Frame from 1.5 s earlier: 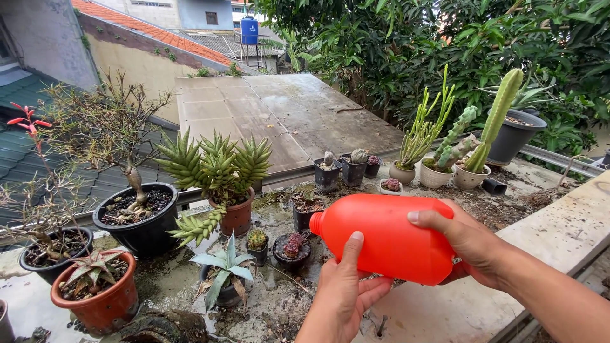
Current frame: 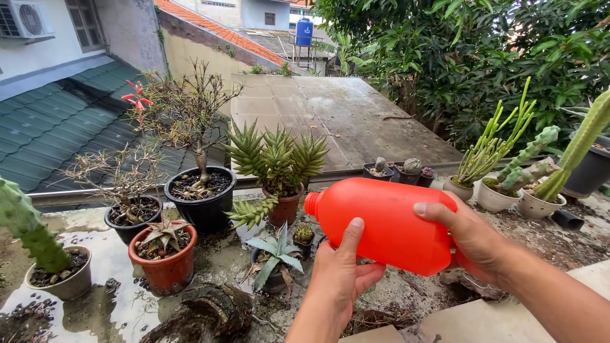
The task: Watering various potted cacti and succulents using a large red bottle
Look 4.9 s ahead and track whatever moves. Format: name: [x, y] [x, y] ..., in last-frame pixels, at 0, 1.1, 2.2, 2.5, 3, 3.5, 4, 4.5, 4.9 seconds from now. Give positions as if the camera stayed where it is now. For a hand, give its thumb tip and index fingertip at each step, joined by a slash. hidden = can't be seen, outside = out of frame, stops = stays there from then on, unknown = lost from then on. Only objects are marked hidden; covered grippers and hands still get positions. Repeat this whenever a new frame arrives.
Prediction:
large red plastic bottle: [386, 224] [421, 212] [275, 166] [248, 164] [236, 155] [233, 150] [244, 155] [248, 151] [251, 148]
left hand: [356, 218]/[351, 233] [293, 217]/[303, 226] outside outside outside [10, 183]/[21, 196] [67, 165]/[72, 177] [89, 159]/[99, 170] [111, 150]/[123, 162]
right hand: [419, 207]/[414, 201] [459, 202]/[432, 185] [288, 145]/[299, 136] [250, 138]/[279, 132] [232, 131]/[269, 123] [232, 131]/[254, 128] [239, 140]/[275, 125] [239, 134]/[277, 122] [237, 133]/[281, 117]

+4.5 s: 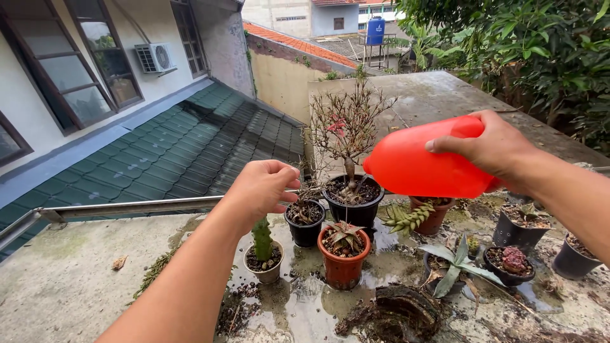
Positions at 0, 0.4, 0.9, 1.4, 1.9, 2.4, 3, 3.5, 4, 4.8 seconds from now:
large red plastic bottle: [429, 159] [430, 156] [427, 154] [426, 145] [424, 146] [416, 146] [407, 144] [403, 142] [399, 143] [457, 183]
left hand: [296, 171]/[301, 180] [309, 163]/[314, 172] [310, 161]/[314, 172] [305, 163]/[309, 172] [300, 163]/[304, 174] [296, 165]/[299, 175] [292, 164]/[298, 173] [291, 164]/[297, 173] [286, 165]/[292, 173] [261, 185]/[270, 183]
right hand: [429, 143]/[457, 128] [425, 142]/[457, 123] [416, 144]/[454, 114] [414, 139]/[447, 108] [407, 145]/[438, 107] [399, 156]/[419, 94] [404, 172]/[397, 97] [412, 184]/[387, 108] [407, 185]/[383, 108] [491, 164]/[494, 166]

